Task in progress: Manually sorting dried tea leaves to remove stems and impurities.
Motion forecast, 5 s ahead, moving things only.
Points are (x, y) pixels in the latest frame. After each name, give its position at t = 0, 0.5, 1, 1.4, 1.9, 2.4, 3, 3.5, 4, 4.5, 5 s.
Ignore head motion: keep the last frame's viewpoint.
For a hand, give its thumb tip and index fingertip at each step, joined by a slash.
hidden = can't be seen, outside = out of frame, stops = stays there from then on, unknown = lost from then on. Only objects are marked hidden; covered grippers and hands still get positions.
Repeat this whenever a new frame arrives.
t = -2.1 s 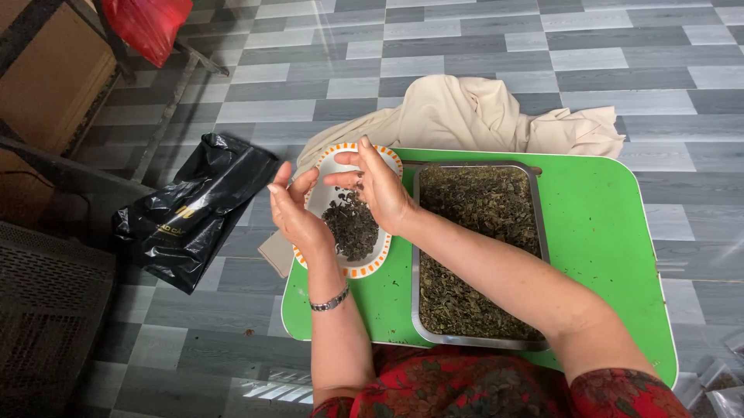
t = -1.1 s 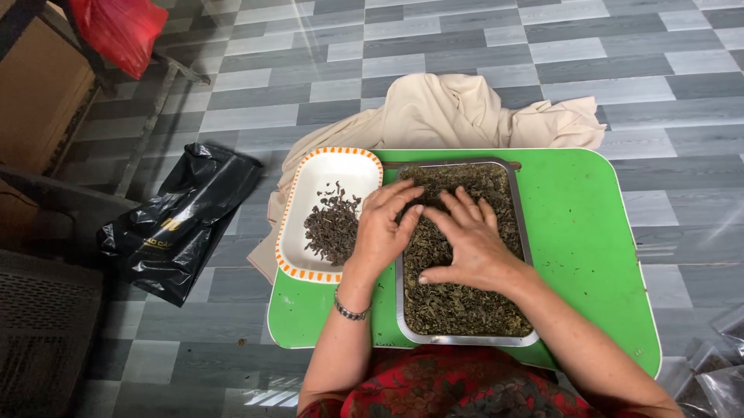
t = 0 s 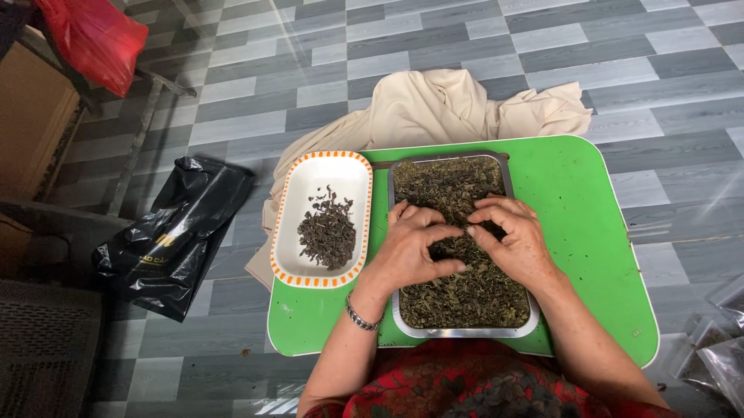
left hand: (461, 265)/(459, 235) (451, 244)/(451, 221) (433, 217)/(435, 207) (403, 221)/(402, 210) (447, 302)/(425, 257) (434, 301)/(433, 265) (415, 300)/(404, 258) (408, 296)/(388, 259) (401, 316)/(388, 279) (401, 286)/(392, 257) (272, 290)/(254, 277)
right hand: (472, 228)/(470, 222) (480, 222)/(476, 219) (459, 262)/(457, 261) (449, 266)/(453, 259) (450, 290)/(445, 249) (448, 297)/(450, 259) (503, 292)/(509, 250) (472, 280)/(476, 242) (484, 277)/(479, 265) (487, 275)/(486, 262) (612, 236)/(640, 216)

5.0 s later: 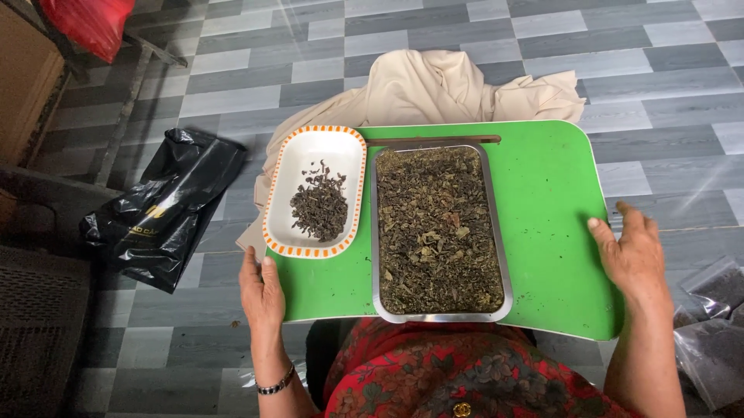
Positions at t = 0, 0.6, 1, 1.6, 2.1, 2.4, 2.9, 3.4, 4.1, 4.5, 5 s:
left hand: (266, 261)/(248, 249) (283, 272)/(265, 254) (348, 211)/(309, 182) (429, 186)/(403, 154) (428, 217)/(428, 211) (445, 238)/(444, 217) (439, 235)/(437, 230) (434, 228)/(432, 226) (426, 227)/(423, 225) (419, 224)/(417, 218) (408, 213)/(415, 210)
right hand: (593, 219)/(621, 202) (582, 231)/(610, 211) (506, 195)/(530, 165) (403, 168)/(416, 142) (453, 202)/(451, 202) (459, 236)/(456, 227) (455, 231)/(455, 229) (459, 220)/(456, 215) (466, 218)/(461, 214) (468, 203)/(448, 206) (453, 214)/(449, 214)

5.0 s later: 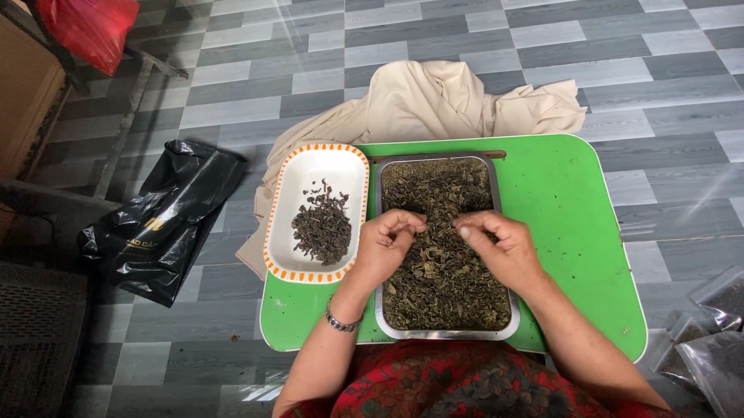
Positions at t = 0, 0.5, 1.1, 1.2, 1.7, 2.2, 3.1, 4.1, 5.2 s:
left hand: (414, 228)/(422, 225) (403, 240)/(413, 239) (418, 248)/(421, 240) (411, 249)/(414, 243) (401, 267)/(399, 256) (419, 267)/(415, 253) (404, 227)/(409, 227) (415, 231)/(427, 224) (417, 253)/(417, 236)
right hand: (461, 230)/(457, 229) (438, 257)/(438, 239) (458, 233)/(458, 232) (458, 235)/(457, 232) (447, 246)/(452, 240) (451, 231)/(450, 226) (474, 224)/(468, 215) (486, 214)/(473, 216) (478, 217)/(468, 220)

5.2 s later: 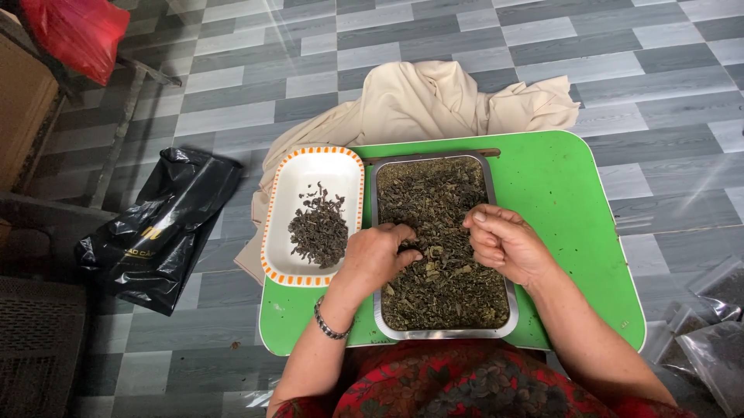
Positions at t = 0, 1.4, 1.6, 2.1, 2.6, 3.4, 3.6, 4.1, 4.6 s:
left hand: (416, 254)/(415, 236) (420, 241)/(420, 238) (417, 232)/(421, 232) (415, 230)/(420, 234) (419, 234)/(420, 241) (398, 219)/(407, 224) (394, 220)/(406, 221) (383, 207)/(396, 211) (399, 216)/(404, 220)
right hand: (475, 216)/(466, 219) (447, 241)/(441, 236) (448, 241)/(441, 235) (444, 240)/(437, 235) (438, 250)/(435, 229) (483, 214)/(472, 211) (489, 211)/(468, 204) (469, 231)/(464, 222) (460, 241)/(453, 241)

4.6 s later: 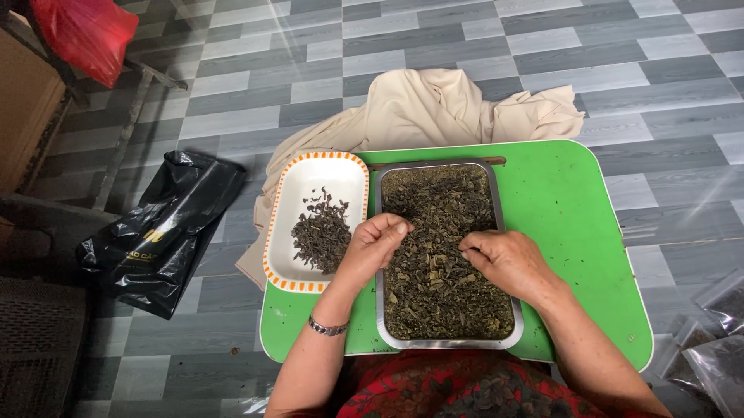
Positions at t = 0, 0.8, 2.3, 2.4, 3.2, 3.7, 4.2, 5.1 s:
left hand: (404, 226)/(409, 230) (417, 257)/(421, 251) (418, 247)/(424, 246) (418, 246)/(422, 243) (409, 243)/(417, 243) (409, 246)/(414, 242) (417, 254)/(418, 248) (419, 271)/(422, 266)
right hand: (465, 252)/(458, 252) (478, 235)/(470, 233) (462, 254)/(456, 246) (457, 252)/(453, 243) (461, 244)/(459, 248) (450, 268)/(447, 265) (459, 259)/(450, 255) (466, 242)/(464, 246)

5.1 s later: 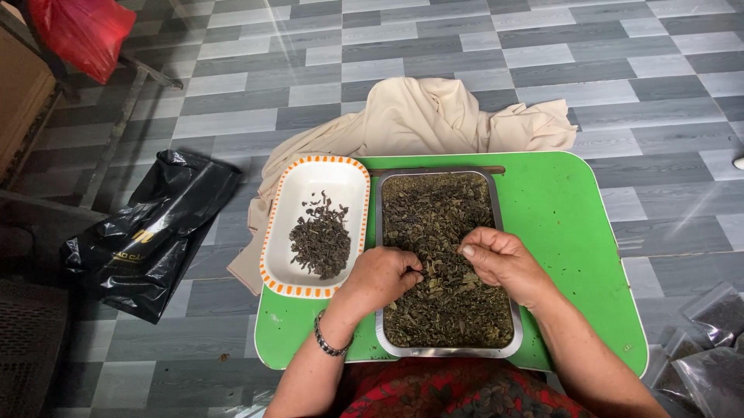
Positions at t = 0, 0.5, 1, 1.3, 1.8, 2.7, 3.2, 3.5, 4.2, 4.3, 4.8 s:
left hand: (418, 278)/(420, 272) (416, 275)/(418, 274) (419, 261)/(423, 263) (422, 261)/(423, 263) (415, 248)/(416, 247) (414, 254)/(418, 248) (412, 269)/(416, 262) (415, 269)/(418, 260) (414, 269)/(418, 267) (414, 268)/(417, 266) (421, 246)/(421, 249)
right hand: (465, 249)/(464, 253) (461, 253)/(458, 250) (456, 260)/(449, 263) (460, 260)/(454, 265) (458, 258)/(450, 261) (476, 238)/(473, 243) (470, 242)/(467, 243) (461, 256)/(450, 251) (452, 261)/(447, 257) (452, 259)/(447, 257) (475, 242)/(469, 237)

